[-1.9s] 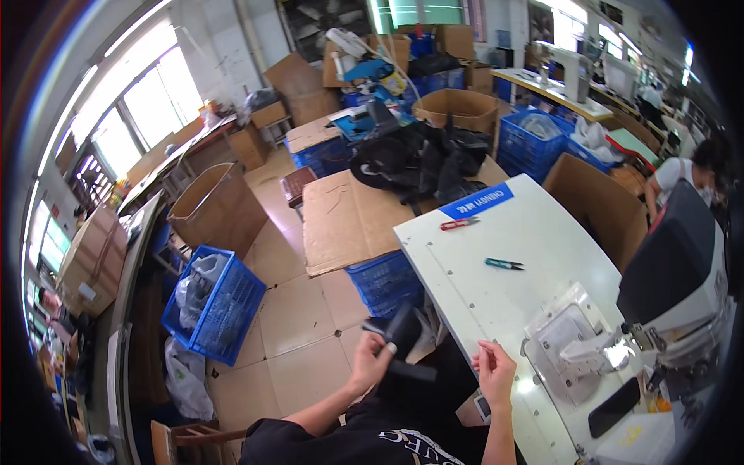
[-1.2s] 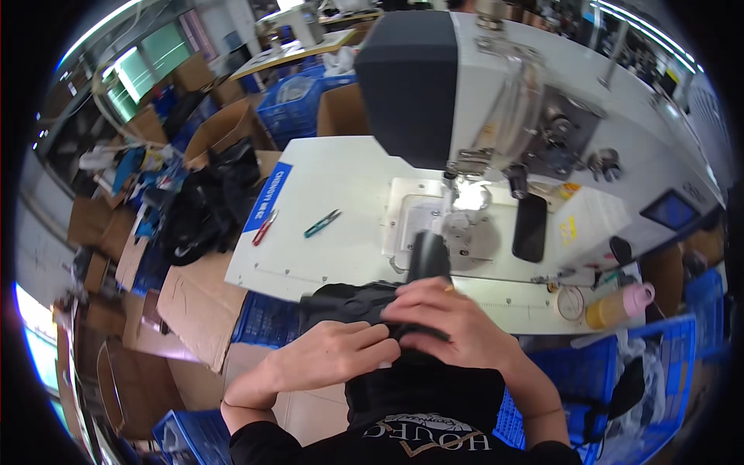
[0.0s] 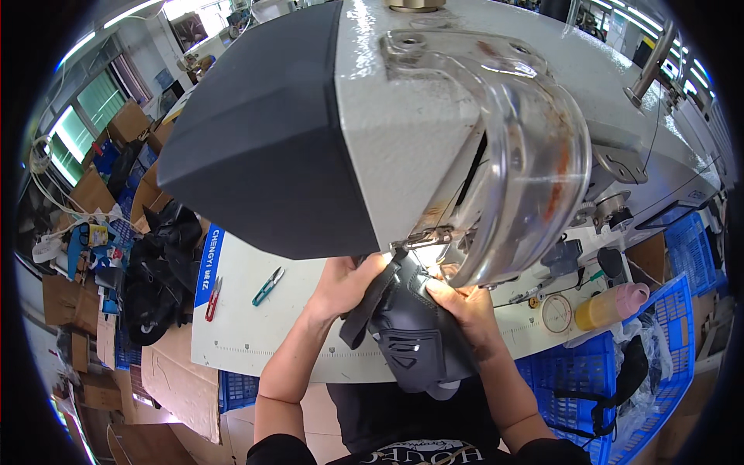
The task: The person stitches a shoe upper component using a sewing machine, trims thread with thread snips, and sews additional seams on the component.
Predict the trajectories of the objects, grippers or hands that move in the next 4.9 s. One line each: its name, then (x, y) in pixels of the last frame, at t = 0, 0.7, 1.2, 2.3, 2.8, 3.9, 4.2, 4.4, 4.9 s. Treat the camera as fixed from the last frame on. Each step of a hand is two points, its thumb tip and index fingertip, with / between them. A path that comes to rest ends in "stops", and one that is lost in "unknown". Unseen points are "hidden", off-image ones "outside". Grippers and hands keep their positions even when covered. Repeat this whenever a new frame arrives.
black boot upper with gray lining: (413, 323) (392, 323) (390, 327) (393, 324) (398, 323) (398, 314) (396, 314) stops
left hand: (384, 261)/(386, 251) (362, 241)/(364, 239) (363, 245)/(364, 238) (367, 233)/(367, 217) (368, 231)/(367, 211) (419, 381)/(406, 343) (370, 351)/(382, 315) (368, 339)/(372, 306) (405, 353)/(344, 304)
right hand: (430, 290)/(427, 277) (413, 296)/(420, 285) (414, 296)/(418, 292) (416, 293)/(425, 286) (431, 294)/(435, 279) (433, 290)/(454, 261) (417, 289)/(419, 284) (414, 284)/(427, 273) (426, 287)/(433, 274)

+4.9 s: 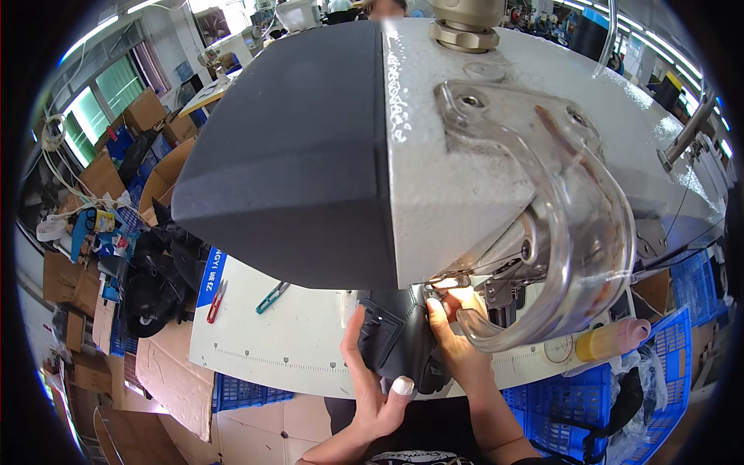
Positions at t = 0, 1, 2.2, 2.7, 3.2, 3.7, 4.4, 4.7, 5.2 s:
black boot upper with gray lining: (398, 335) (399, 333) (388, 331) (372, 327) (373, 325) (386, 332) (405, 331) (405, 331) (392, 328)
left hand: (408, 377)/(350, 324) (411, 373)/(367, 321) (379, 347)/(356, 298) (353, 326)/(346, 277) (360, 326)/(348, 281) (372, 345)/(360, 302) (417, 360)/(396, 335) (403, 351)/(383, 320) (381, 334)/(371, 301)
right hand: (433, 312)/(441, 300) (481, 273)/(500, 256) (427, 311)/(432, 318) (417, 308)/(420, 318) (420, 306)/(421, 311) (427, 309)/(430, 311) (449, 314)/(458, 305) (438, 310)/(450, 305) (434, 307)/(440, 307)

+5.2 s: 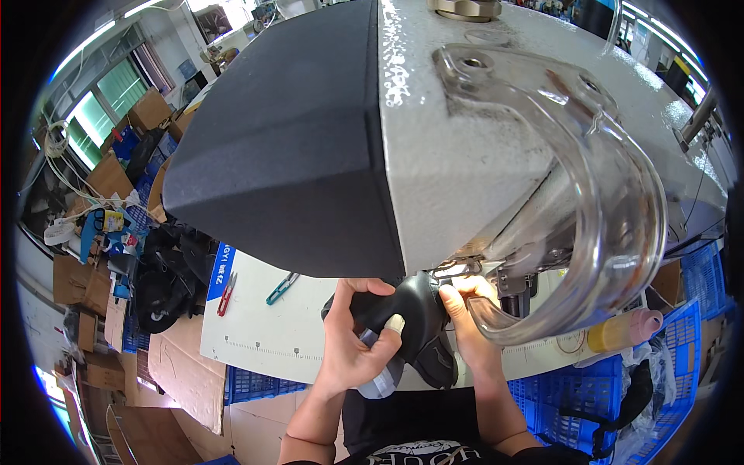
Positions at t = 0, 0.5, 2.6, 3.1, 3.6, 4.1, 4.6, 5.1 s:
black boot upper with gray lining: (402, 317) (388, 311) (449, 266) (453, 266) (425, 275) (429, 274) (430, 276) (429, 280)
left hand: (391, 324)/(381, 289) (375, 312)/(376, 274) (237, 377)/(234, 374) (378, 407)/(339, 388) stops
right hand: (445, 296)/(451, 295) (437, 291)/(441, 289) (490, 280)/(494, 266) (504, 272)/(510, 261) (477, 284)/(477, 296) (480, 286)/(482, 295) (478, 292)/(476, 291) (483, 286)/(481, 292)

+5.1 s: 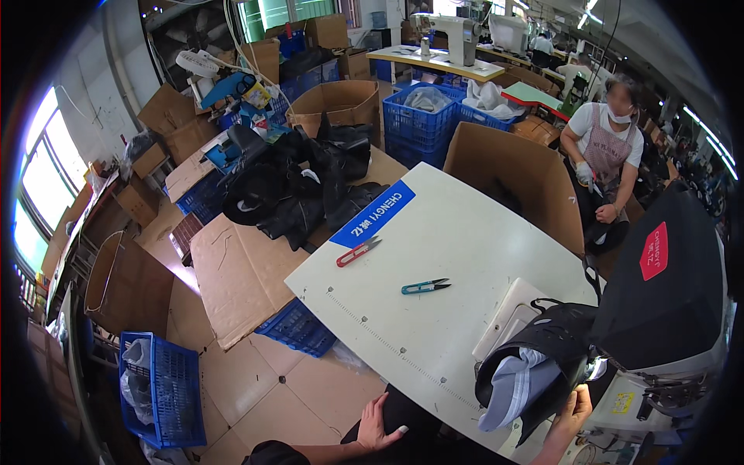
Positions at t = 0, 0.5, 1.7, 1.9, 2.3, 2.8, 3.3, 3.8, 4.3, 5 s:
black boot upper with gray lining: (542, 360) (542, 357) (528, 362) (526, 367) (543, 376) (537, 370) (522, 366) (516, 360) (513, 360) (549, 372)
left hand: (406, 430)/(384, 394) (406, 429)/(384, 394) (404, 430)/(381, 392) (422, 438)/(432, 408) (565, 378)/(567, 335) (552, 359)/(559, 324) (544, 339)/(547, 335) (537, 324)/(541, 321) (533, 315)/(538, 312) (557, 398)/(573, 388)
right hand: (575, 389)/(570, 392) (574, 387)/(570, 388) (560, 388)/(558, 388) (553, 388)/(551, 389) (556, 384)/(551, 387) (555, 383)/(554, 382) (537, 381)/(537, 378) (543, 376)/(544, 369) (545, 375)/(545, 366) (555, 386)/(555, 383)

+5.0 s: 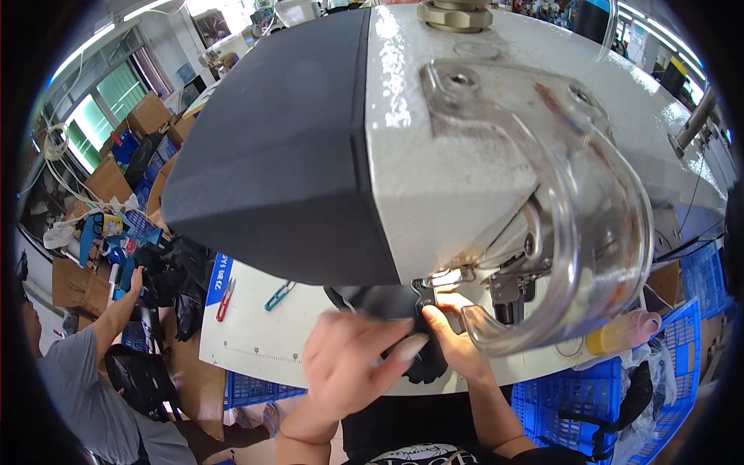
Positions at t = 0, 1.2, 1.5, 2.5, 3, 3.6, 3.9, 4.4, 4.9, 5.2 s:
black boot upper with gray lining: (389, 312) (409, 332) (407, 333) (417, 345) (417, 339) (409, 329) (410, 327) (411, 324) (375, 304) (296, 342)
left hand: (409, 336)/(397, 324) (417, 296)/(400, 308) (410, 292)/(398, 304) (425, 305)/(405, 303) (421, 304)/(405, 295) (409, 286)/(400, 285) (408, 295)/(395, 295) (406, 289)/(388, 289) (358, 322)/(355, 316) (270, 358)/(262, 329)
right hand: (429, 313)/(431, 308) (436, 313)/(438, 307) (435, 310)/(434, 304) (445, 339)/(428, 367) (451, 326)/(429, 346) (440, 322)/(425, 328) (448, 307)/(417, 320) (445, 304)/(415, 319) (443, 300)/(406, 342) (343, 365)/(352, 326)

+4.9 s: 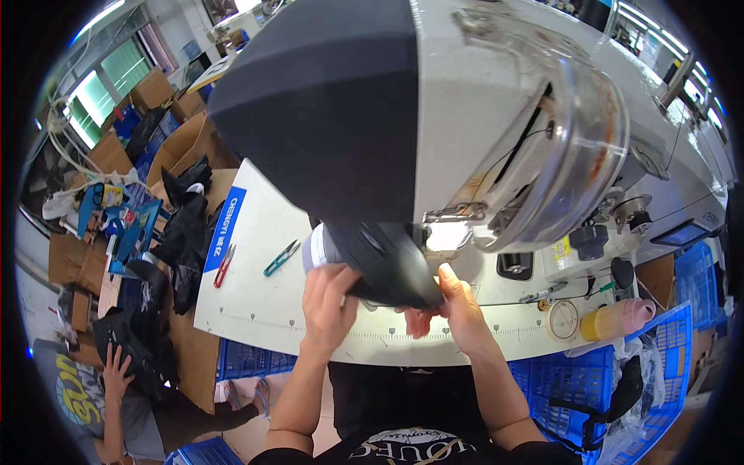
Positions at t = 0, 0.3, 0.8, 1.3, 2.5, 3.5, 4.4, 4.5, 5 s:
black boot upper with gray lining: (378, 265) (297, 300) (386, 299) (394, 279) (392, 298) (384, 292) (410, 304) (407, 308) (401, 300)
left hand: (360, 285)/(358, 277) (269, 317)/(263, 287) (369, 259)/(375, 247) (359, 167)/(360, 155) (416, 261)/(395, 262) (415, 250)/(394, 261) (408, 280)/(394, 275) (424, 278)/(396, 273) (421, 260)/(396, 268)
right hand: (446, 264)/(407, 306) (343, 326)/(355, 285) (433, 312)/(444, 297) (430, 278)/(433, 288) (423, 275)/(426, 275) (416, 276)/(421, 266) (427, 315)/(433, 304) (425, 315)/(432, 303) (429, 308)/(440, 286)

